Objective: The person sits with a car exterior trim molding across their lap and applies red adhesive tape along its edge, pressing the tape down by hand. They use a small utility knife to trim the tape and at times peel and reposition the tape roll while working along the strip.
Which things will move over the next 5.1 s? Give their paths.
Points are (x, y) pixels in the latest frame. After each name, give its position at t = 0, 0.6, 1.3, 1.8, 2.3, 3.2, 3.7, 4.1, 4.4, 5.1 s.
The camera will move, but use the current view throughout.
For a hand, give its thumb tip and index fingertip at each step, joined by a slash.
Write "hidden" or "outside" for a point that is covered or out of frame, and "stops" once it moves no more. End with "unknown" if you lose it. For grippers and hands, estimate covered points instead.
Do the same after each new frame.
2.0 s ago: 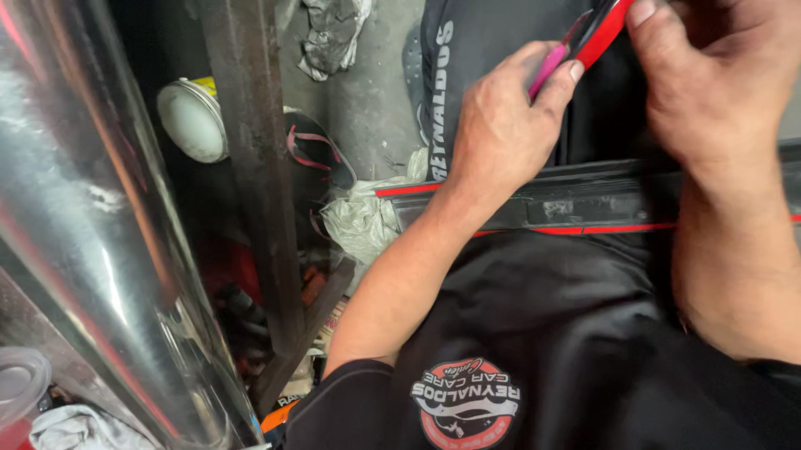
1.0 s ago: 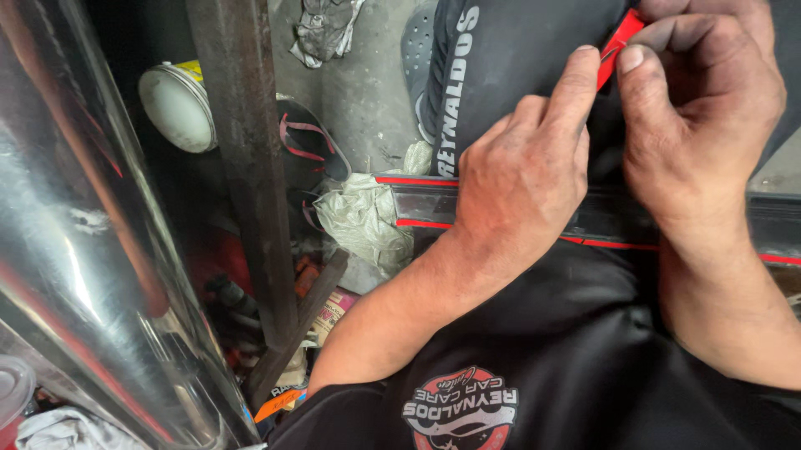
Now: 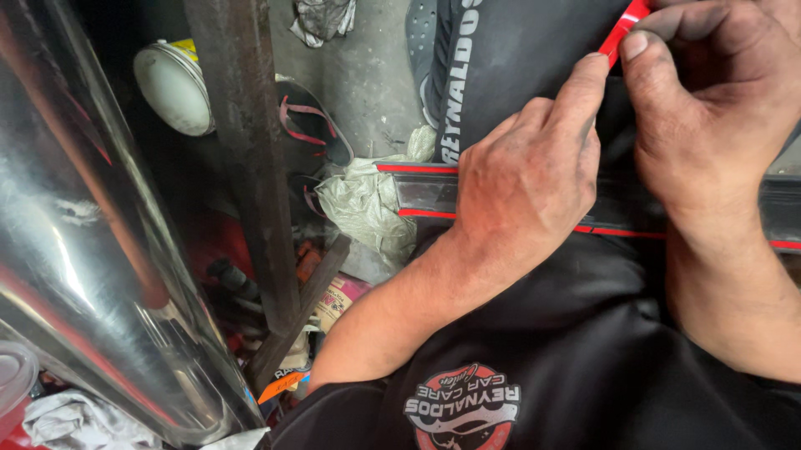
red adhesive tape roll: (626, 27) (607, 43) (653, 16) (676, 29) (712, 54) (704, 82) (706, 94) (712, 84) (721, 74) (731, 62)
pink utility knife: hidden (555, 77) (507, 85) (514, 146) (559, 143) (683, 135) (474, 231) (475, 227) (479, 223) (486, 220)
left hand: (590, 133)/(591, 62) (601, 99)/(572, 63) (561, 16)/outside (547, 41)/(566, 25) (625, 149)/(636, 87) (667, 147)/(653, 148) (675, 145)/(656, 148) (673, 140)/(661, 142) (672, 142)/(663, 140) (675, 135)/(662, 136)
right hand: (641, 49)/(647, 54) (645, 20)/(651, 16) (673, 83)/(690, 14) outside/(721, 4) outside/(756, 3) outside/(734, 52) outside/(737, 61) outside/(734, 71) outside/(737, 56) outside/(744, 56)

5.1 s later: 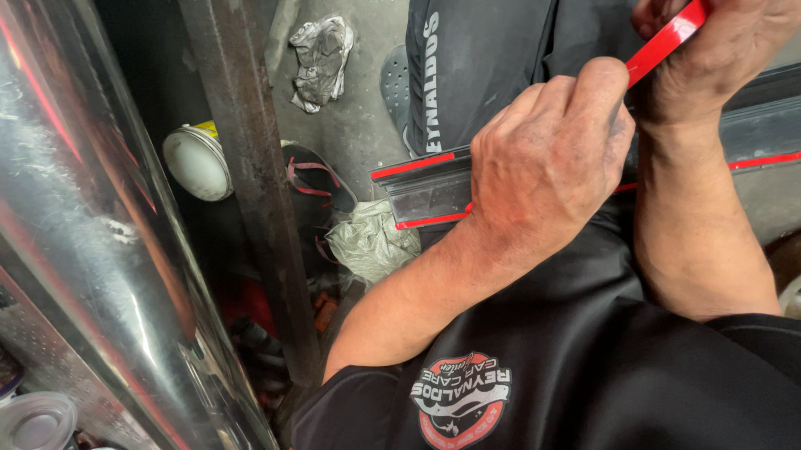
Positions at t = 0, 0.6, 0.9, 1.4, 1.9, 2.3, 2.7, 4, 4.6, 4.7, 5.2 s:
red adhesive tape roll: (665, 41) (672, 36) (667, 37) (639, 48) (637, 48) (635, 45) (637, 45) (580, 32) (558, 39) (556, 47) (550, 49)
pink utility knife: (469, 207) hidden hidden hidden hidden hidden hidden (418, 76) (403, 57) (400, 59) (384, 52)
left hand: (617, 98)/(602, 98) (623, 87)/(605, 98) (617, 85)/(598, 96) (598, 87)/(584, 92) (597, 91)/(580, 94) (593, 84)/(579, 93) (594, 88)/(580, 92) (564, 64)/(577, 25) (539, 40)/(543, 15) (535, 33)/(536, 10) (527, 30)/(526, 7)
right hand: outside/(676, 36) outside/(679, 24) outside/(688, 23) outside/(672, 27) outside/(668, 30) outside/(663, 24) outside/(665, 23) outside/(577, 8) outside/(548, 2) (579, 4)/(549, 9) (565, 1)/(533, 49)

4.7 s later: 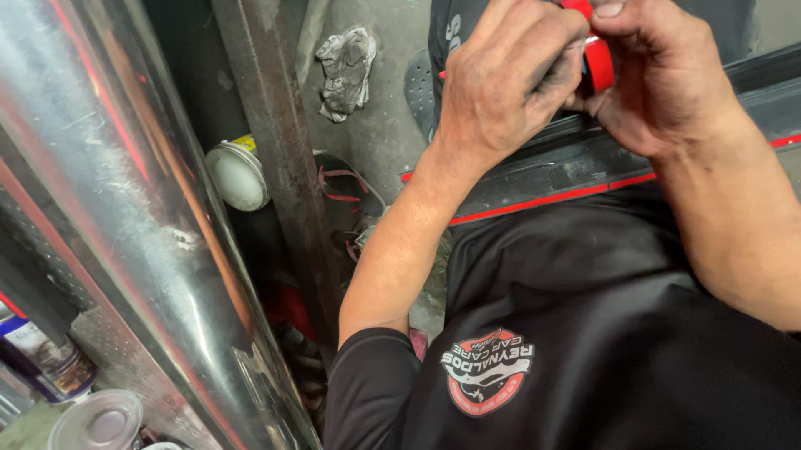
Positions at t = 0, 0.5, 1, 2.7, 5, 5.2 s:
red adhesive tape roll: (593, 53) (587, 55) (584, 51) (571, 115) (469, 108) (571, 45)
pink utility knife: (443, 75) (428, 70) (523, 49) hidden (410, 141) (416, 91)
black car trim molding: (586, 162) (586, 162) (586, 162) (586, 162) outside outside
left hand: (573, 42)/(575, 23) (566, 40)/(566, 20) (572, 23)/(567, 25) (555, 94)/(544, 114) (456, 77)/(441, 64) (574, 49)/(561, 41)
right hand: (614, 9)/(584, 16) (601, 8)/(568, 54) (602, 19)/(561, 52) unknown

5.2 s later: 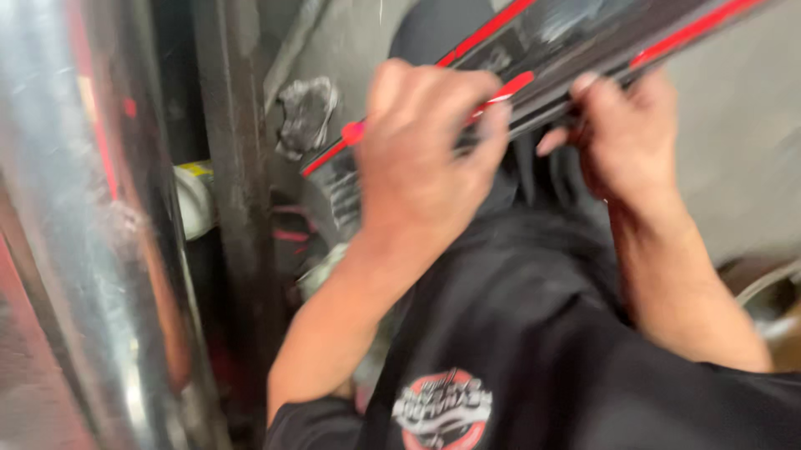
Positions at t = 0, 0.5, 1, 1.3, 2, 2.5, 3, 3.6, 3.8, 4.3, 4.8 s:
red adhesive tape roll: (491, 110) (526, 205) (511, 209) (511, 209) (515, 219) (490, 218) (509, 235) (488, 236) (491, 239) (501, 235) (505, 233)
pink utility knife: (355, 131) (434, 184) (433, 207) (432, 206) (434, 207) (421, 210) (427, 211) (471, 248) (475, 252) (488, 244) (493, 238)
black car trim molding: (563, 44) (548, 166) (530, 173) (531, 173) (530, 174) (508, 185) (496, 197) (509, 191) stops
left hand: (493, 114)/(483, 105) (525, 219)/(532, 200) (528, 223)/(531, 200) (527, 222)/(529, 202) (528, 221)/(526, 208) (499, 254)/(508, 213) (522, 247)/(520, 209) (494, 277)/(497, 219) (501, 276)/(497, 216) (516, 259)/(503, 217) (521, 252)/(509, 210)
right hand: (590, 76)/(585, 61) (527, 223)/(531, 189) (565, 204)/(565, 200) (562, 204)/(561, 198) (541, 209)/(558, 183) (541, 209)/(552, 195) (540, 214)/(550, 205) (527, 213)/(543, 198) (528, 210)/(542, 198) (531, 218)/(553, 194) (524, 226)/(562, 198)

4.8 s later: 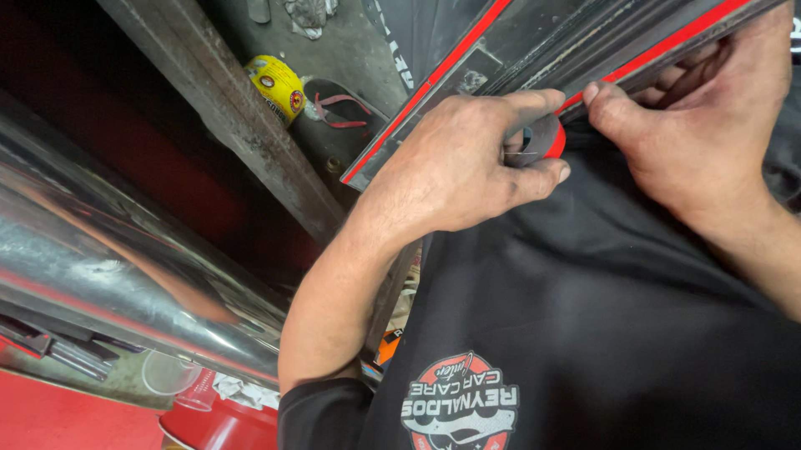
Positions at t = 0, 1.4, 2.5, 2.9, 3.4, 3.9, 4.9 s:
red adhesive tape roll: (538, 140) hidden outside outside outside (512, 21) outside
pink utility knife: (518, 153) hidden (460, 63) (462, 38) (442, 93) (419, 158) (284, 144)
black car trim molding: (569, 48) hidden outside outside outside outside outside

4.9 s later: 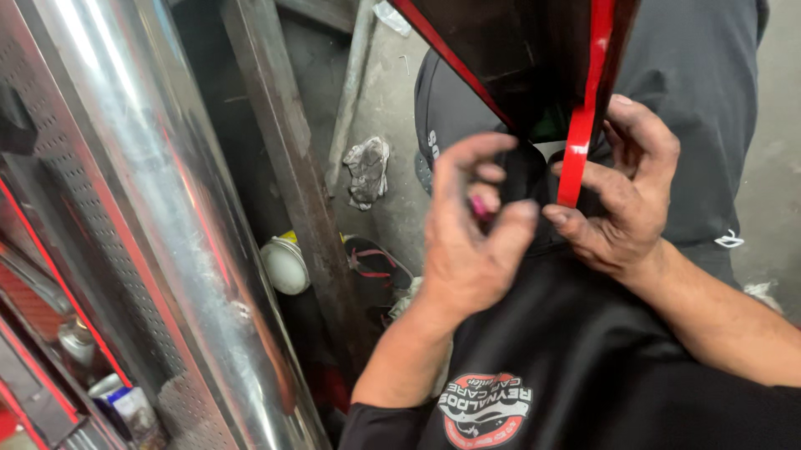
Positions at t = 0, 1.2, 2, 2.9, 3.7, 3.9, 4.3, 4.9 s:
red adhesive tape roll: (576, 157) (559, 158) (568, 158) (565, 157) (564, 163) (566, 162) (569, 156) (568, 163)
pink utility knife: (481, 206) (507, 157) (551, 138) (550, 153) (541, 154) (544, 148) (550, 153) (547, 171)
black car trim molding: (532, 50) (499, 53) (502, 53) (493, 61) (506, 68) (504, 68) (500, 68) (504, 76)
left hand: (522, 209)/(498, 143) (530, 143)/(525, 132) (566, 140)/(561, 128) (572, 157)/(552, 127) (556, 158)/(542, 147) (560, 153)/(545, 140) (563, 160)/(551, 143) (562, 188)/(547, 158)
right hand: (549, 211)/(565, 162) (529, 206)/(546, 169) (541, 222)/(546, 170) (539, 222)/(549, 180) (543, 215)/(545, 168) (543, 222)/(548, 173) (539, 223)/(550, 178) (535, 206)/(553, 179)

